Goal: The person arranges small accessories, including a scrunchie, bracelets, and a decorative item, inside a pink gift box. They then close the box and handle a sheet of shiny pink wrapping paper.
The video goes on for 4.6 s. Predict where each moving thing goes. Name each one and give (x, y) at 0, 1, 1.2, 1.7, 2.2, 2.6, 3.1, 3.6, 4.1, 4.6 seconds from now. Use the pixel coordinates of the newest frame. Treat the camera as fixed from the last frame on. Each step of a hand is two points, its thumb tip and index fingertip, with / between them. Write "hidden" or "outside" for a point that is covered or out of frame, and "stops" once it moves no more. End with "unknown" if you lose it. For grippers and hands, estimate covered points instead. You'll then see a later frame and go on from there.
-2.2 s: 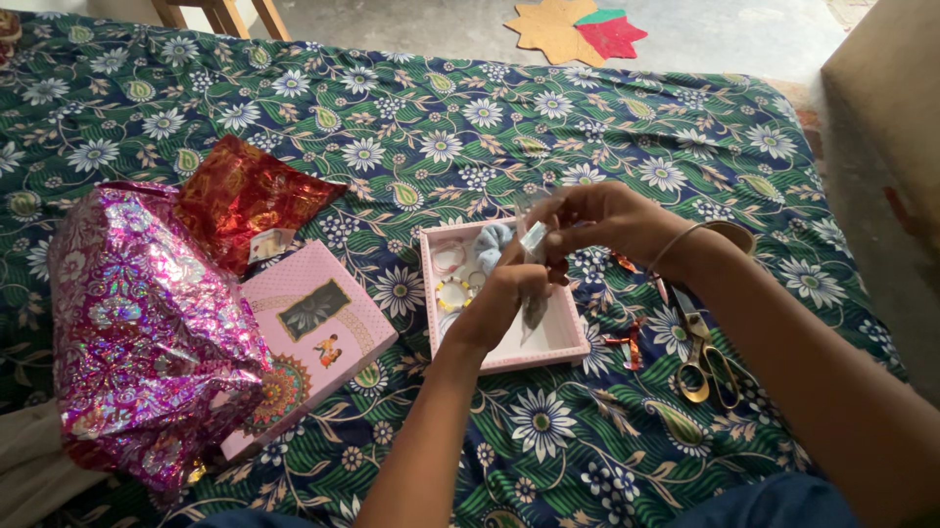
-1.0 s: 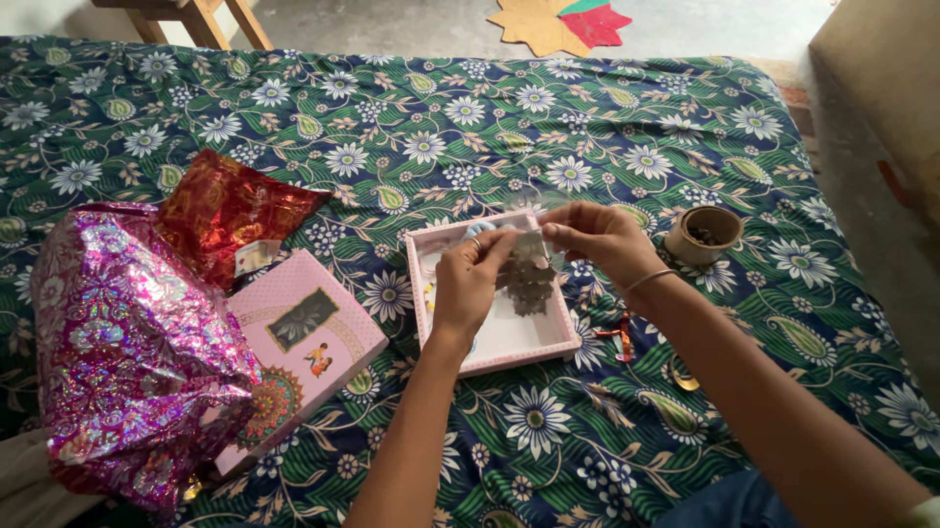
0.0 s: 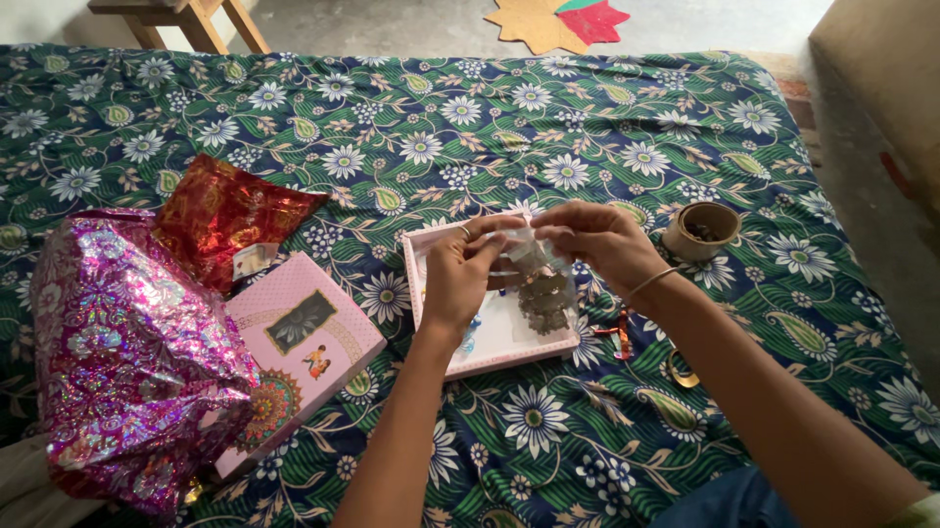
clear packet of silver earrings: (542, 283) (540, 277) (542, 274) (541, 273) (536, 274) (535, 266) (539, 249) (527, 255) (538, 265) (536, 272)
left hand: (500, 235)/(520, 228) (523, 254)/(521, 236) (525, 252)/(525, 236) (522, 253)/(528, 233) (508, 258)/(522, 234) (504, 249)/(507, 223) (545, 233)/(525, 222) (499, 234)/(511, 226) (521, 243)/(525, 237) (511, 247)/(509, 245)
right hand: (552, 232)/(539, 226) (562, 230)/(562, 231) (552, 252)/(561, 205) (555, 249)/(557, 213) (562, 250)/(556, 212) (565, 247)/(564, 209) (544, 238)/(550, 214) (558, 223)/(563, 200) (559, 236)/(550, 231) (555, 242)/(553, 238)

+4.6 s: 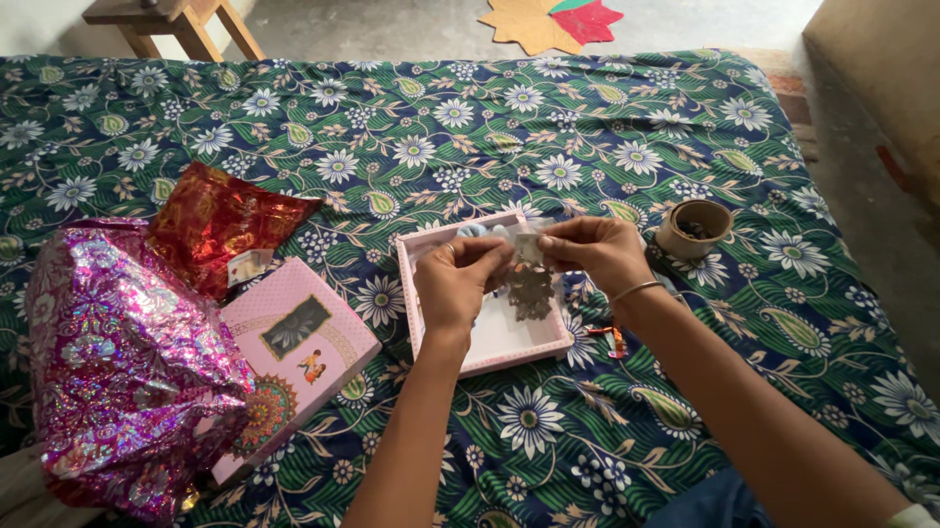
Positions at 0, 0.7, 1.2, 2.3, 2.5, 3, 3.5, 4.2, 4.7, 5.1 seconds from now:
clear packet of silver earrings: (529, 271) (520, 266) (527, 270) (505, 296) (505, 296) (502, 302) (506, 302) (507, 322) stops
left hand: (503, 247)/(502, 245) (501, 242)/(498, 239) (506, 272)/(494, 253) (487, 306)/(491, 293) (485, 305)/(480, 293) (483, 297)/(480, 281) (482, 294)/(477, 287) (472, 321)/(468, 310) (477, 333)/(465, 316) (481, 332)/(470, 316)
right hand: (548, 241)/(546, 237) (548, 259)/(545, 242) (549, 262)/(551, 248) (542, 277)/(538, 270) (540, 279)/(541, 279) (537, 283)/(534, 270) (540, 285)/(536, 270) (537, 298)/(541, 283) stops

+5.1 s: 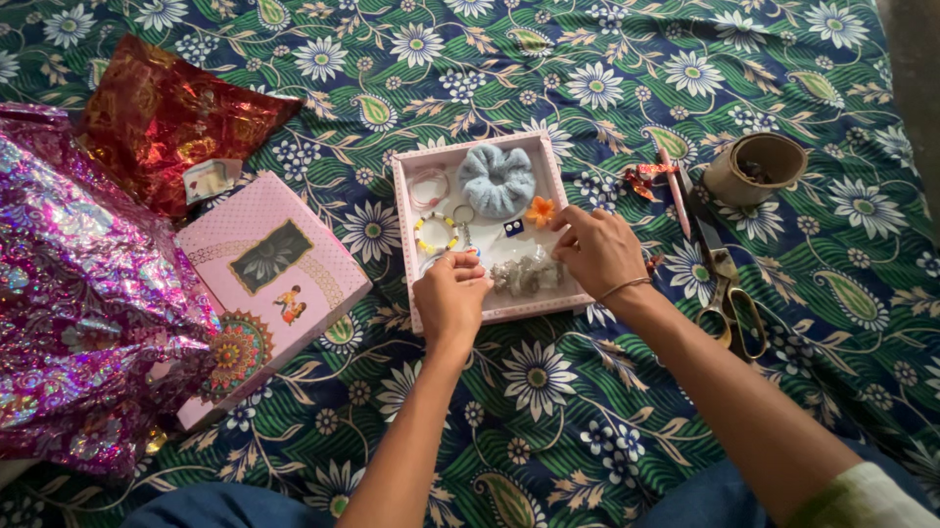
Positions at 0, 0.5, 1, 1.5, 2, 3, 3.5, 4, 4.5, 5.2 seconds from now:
clear packet of silver earrings: (524, 273) (521, 271) (519, 269) (522, 267) (509, 261) stops
blue hair tie with bow: (452, 279) (452, 279) (452, 279) (452, 279) (452, 279) (452, 279) (452, 279) (452, 279) (431, 278) (442, 276)
left hand: (487, 280)/(475, 262) (493, 282)/(483, 261) (500, 291)/(491, 258) (499, 294)/(487, 262) (467, 272)/(464, 245) (419, 293)/(410, 241) (425, 296)/(418, 247) (420, 293)/(412, 247) (416, 293)/(411, 249) (421, 286)/(408, 243)
right hand: (558, 250)/(555, 230) (558, 246)/(552, 229) (555, 264)/(555, 240) (553, 286)/(551, 248) (565, 280)/(564, 240) (559, 263)/(559, 231) (515, 276)/(507, 248) (468, 283)/(462, 265) (453, 308)/(448, 293) (444, 229)/(441, 215)

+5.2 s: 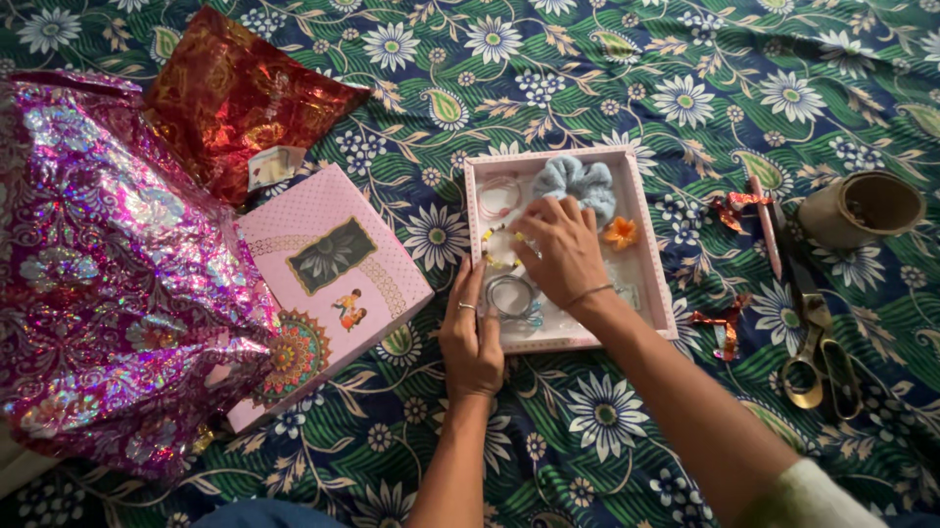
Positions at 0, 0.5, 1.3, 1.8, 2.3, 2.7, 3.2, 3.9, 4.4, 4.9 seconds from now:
left hand: (487, 308)/(478, 261) (506, 308)/(479, 261) stops
right hand: (514, 247)/(513, 231) (506, 214)/(503, 211) (558, 215)/(579, 185) (573, 219)/(590, 195) (557, 208)/(562, 193) (538, 223)/(538, 223) (537, 216)/(536, 217) (533, 283)/(548, 256) (611, 229)/(618, 203) (609, 241)/(611, 215)

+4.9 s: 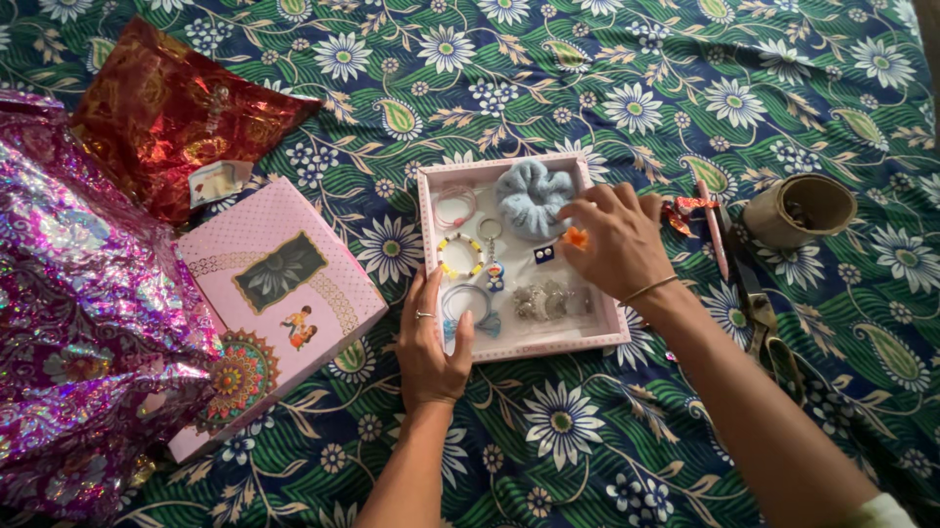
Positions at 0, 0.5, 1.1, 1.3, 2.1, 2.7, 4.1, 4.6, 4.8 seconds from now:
dark card of stud earrings: (543, 254) (540, 254) (515, 251) stops
right hand: (563, 247)/(564, 222) (547, 257)/(542, 249) (518, 257)/(521, 249) (519, 255)/(521, 248) (588, 254)/(573, 235) (568, 244)/(565, 231) (541, 207)/(530, 177) (538, 208)/(528, 183) (531, 213)/(519, 185)

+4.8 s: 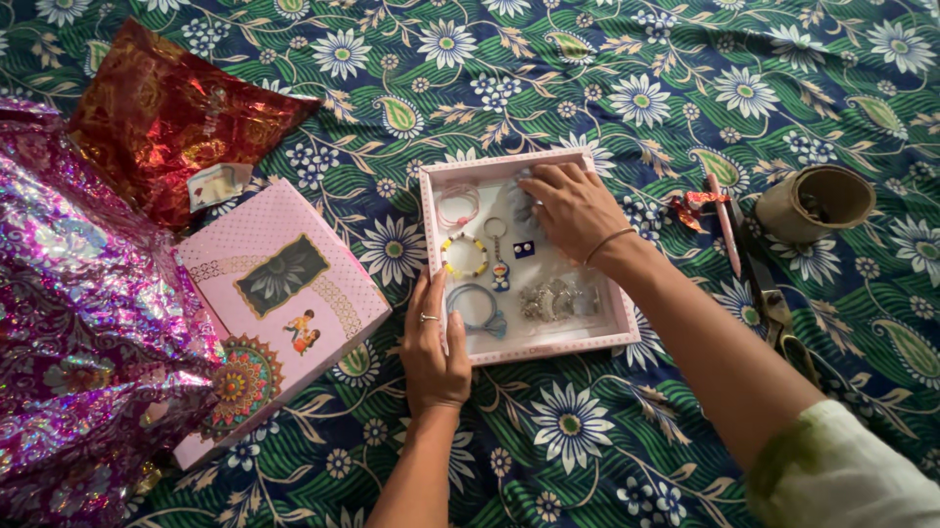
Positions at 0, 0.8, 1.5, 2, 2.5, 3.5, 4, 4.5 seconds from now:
right hand: (535, 209)/(522, 180) (539, 320)/(520, 287) (481, 330)/(486, 323) (508, 281)/(506, 267) (501, 294)/(500, 274) (506, 284)/(496, 276) (505, 294)/(495, 276) (492, 288)/(490, 256)

